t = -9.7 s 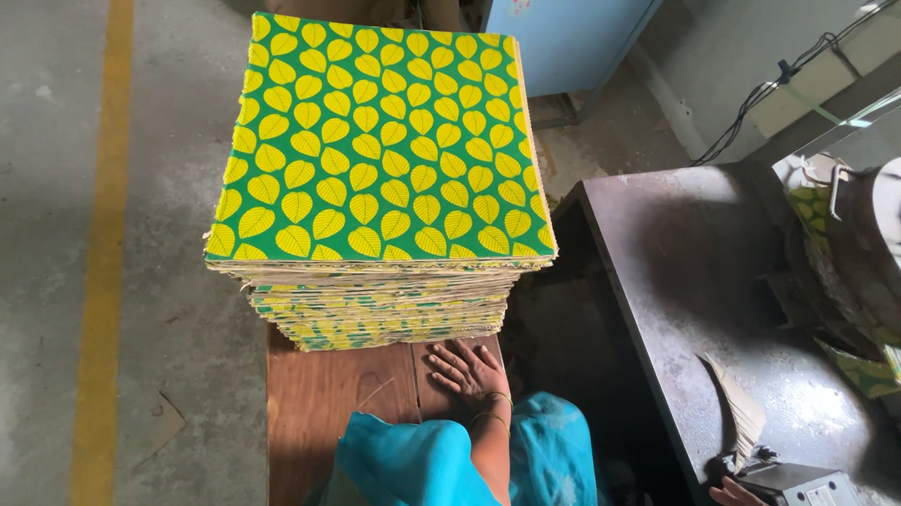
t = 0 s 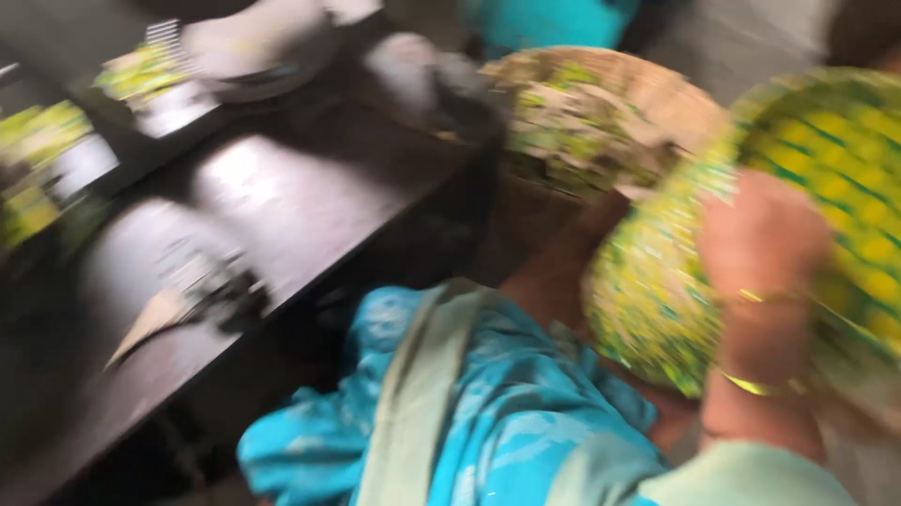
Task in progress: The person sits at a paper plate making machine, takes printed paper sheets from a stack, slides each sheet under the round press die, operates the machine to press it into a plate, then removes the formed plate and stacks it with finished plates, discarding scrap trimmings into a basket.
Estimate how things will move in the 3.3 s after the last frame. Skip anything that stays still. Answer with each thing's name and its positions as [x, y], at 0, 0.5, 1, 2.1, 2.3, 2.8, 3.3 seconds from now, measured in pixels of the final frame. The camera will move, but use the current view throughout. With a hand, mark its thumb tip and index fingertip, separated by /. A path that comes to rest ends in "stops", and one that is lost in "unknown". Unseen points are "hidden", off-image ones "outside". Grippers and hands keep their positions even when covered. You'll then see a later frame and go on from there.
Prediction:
green sheet with yellow leaf print: hidden outside outside [337, 56] [321, 40] [329, 29] [301, 28]
left hand: [290, 489]/[266, 489] outside outside [309, 416]/[263, 424] [309, 416]/[270, 427] [303, 417]/[265, 429] [296, 411]/[258, 424]

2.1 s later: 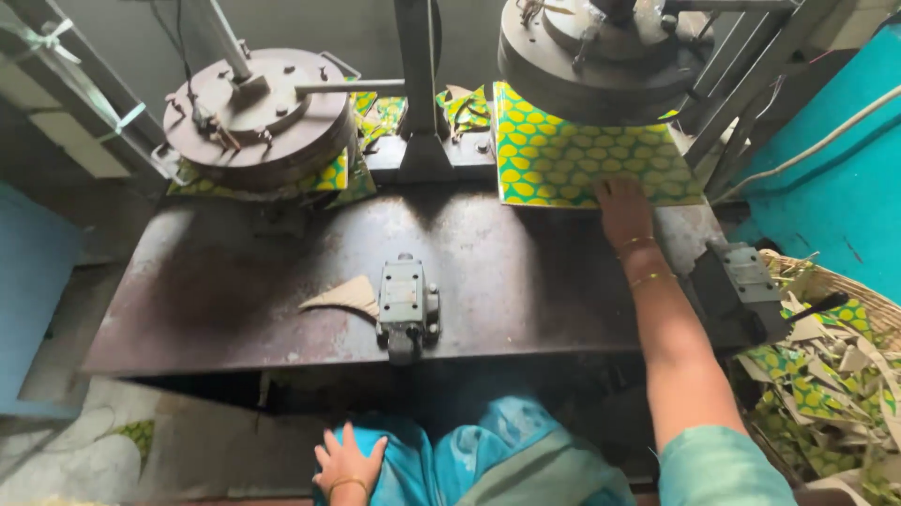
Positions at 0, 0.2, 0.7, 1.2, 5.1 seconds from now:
green sheet with yellow leaf print: [591, 155] [588, 139] [596, 133] [573, 123] hidden
left hand: [386, 441]/[347, 421] [384, 439]/[348, 426] [378, 436]/[343, 425] [375, 426]/[340, 415] [366, 437]/[346, 424]
right hand: [606, 200]/[598, 179] [558, 198]/[566, 153] [521, 162]/[513, 147] [512, 165]/[500, 150] unknown

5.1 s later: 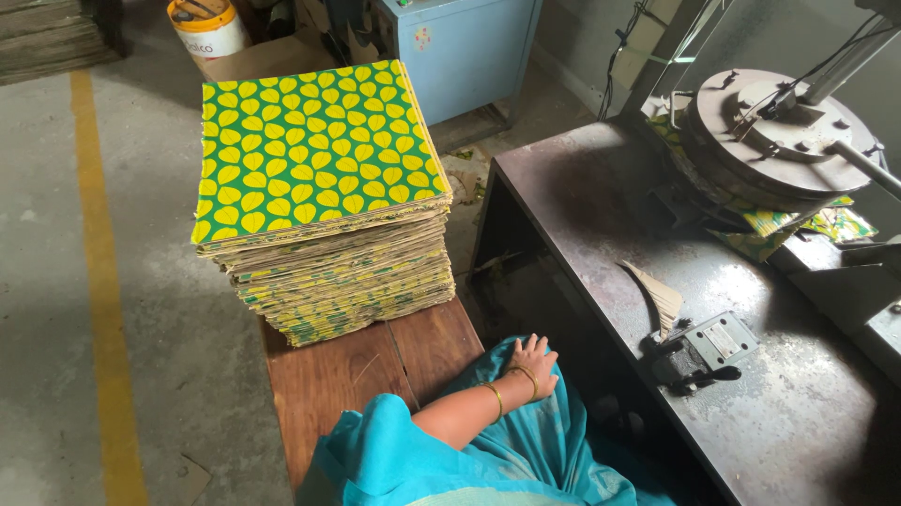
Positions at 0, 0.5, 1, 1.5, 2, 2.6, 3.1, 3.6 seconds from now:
black valve lever: [718, 375] [718, 375] [718, 375] [718, 375] [731, 337] [752, 344] stops
left hand: [556, 378]/[554, 353] [557, 382]/[557, 358] [505, 332]/[497, 321] [449, 318]/[422, 313] [431, 306]/[401, 311] [424, 306]/[392, 314] [422, 308]/[390, 315] [419, 312]/[388, 321]

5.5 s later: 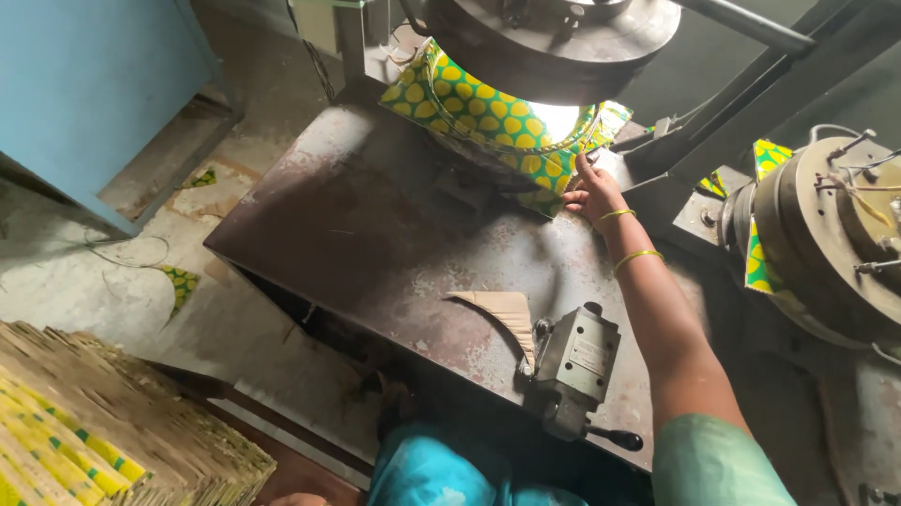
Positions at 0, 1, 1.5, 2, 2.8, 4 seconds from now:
leaf-print trimming strip: [552, 171] hidden hidden outside hidden hidden
leaf-print trimming strip: hidden hidden hidden hidden outside [752, 410]

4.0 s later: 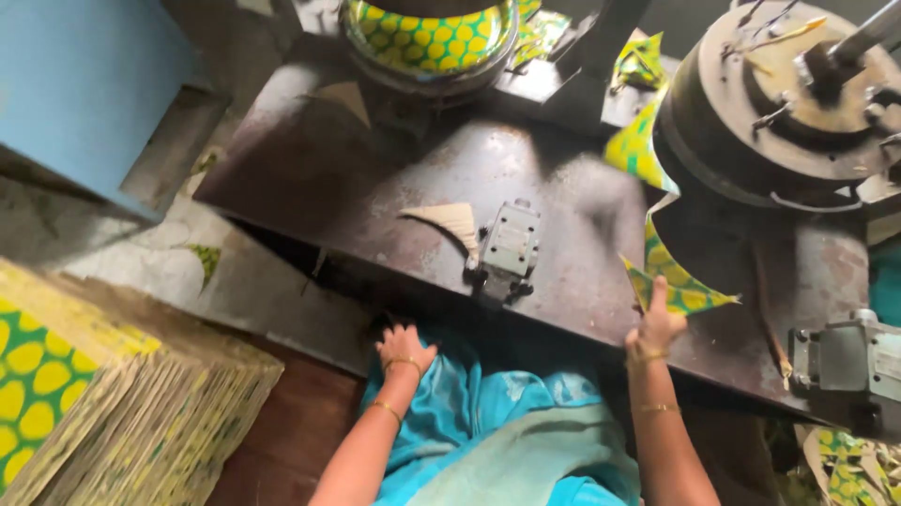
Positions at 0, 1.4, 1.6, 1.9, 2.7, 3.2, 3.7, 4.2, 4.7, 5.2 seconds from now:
brown triangular paper scrap: [449, 221] [449, 221] [449, 221] [432, 219] [389, 200] [395, 192] [405, 250] [407, 258] [344, 233] [447, 358]
brown triangular paper scrap: [342, 98] [342, 98] [342, 98] [342, 98] [342, 98] [368, 79] [370, 184] [405, 219] [406, 210] [557, 356]
left hand: [436, 346]/[410, 324] [415, 290]/[399, 265] [411, 250]/[396, 220] [427, 239]/[426, 220] [377, 156]/[367, 140] [388, 122]/[387, 100] [411, 272]/[392, 212] [414, 256]/[422, 242] [381, 231]/[381, 231] [497, 370]/[500, 359]

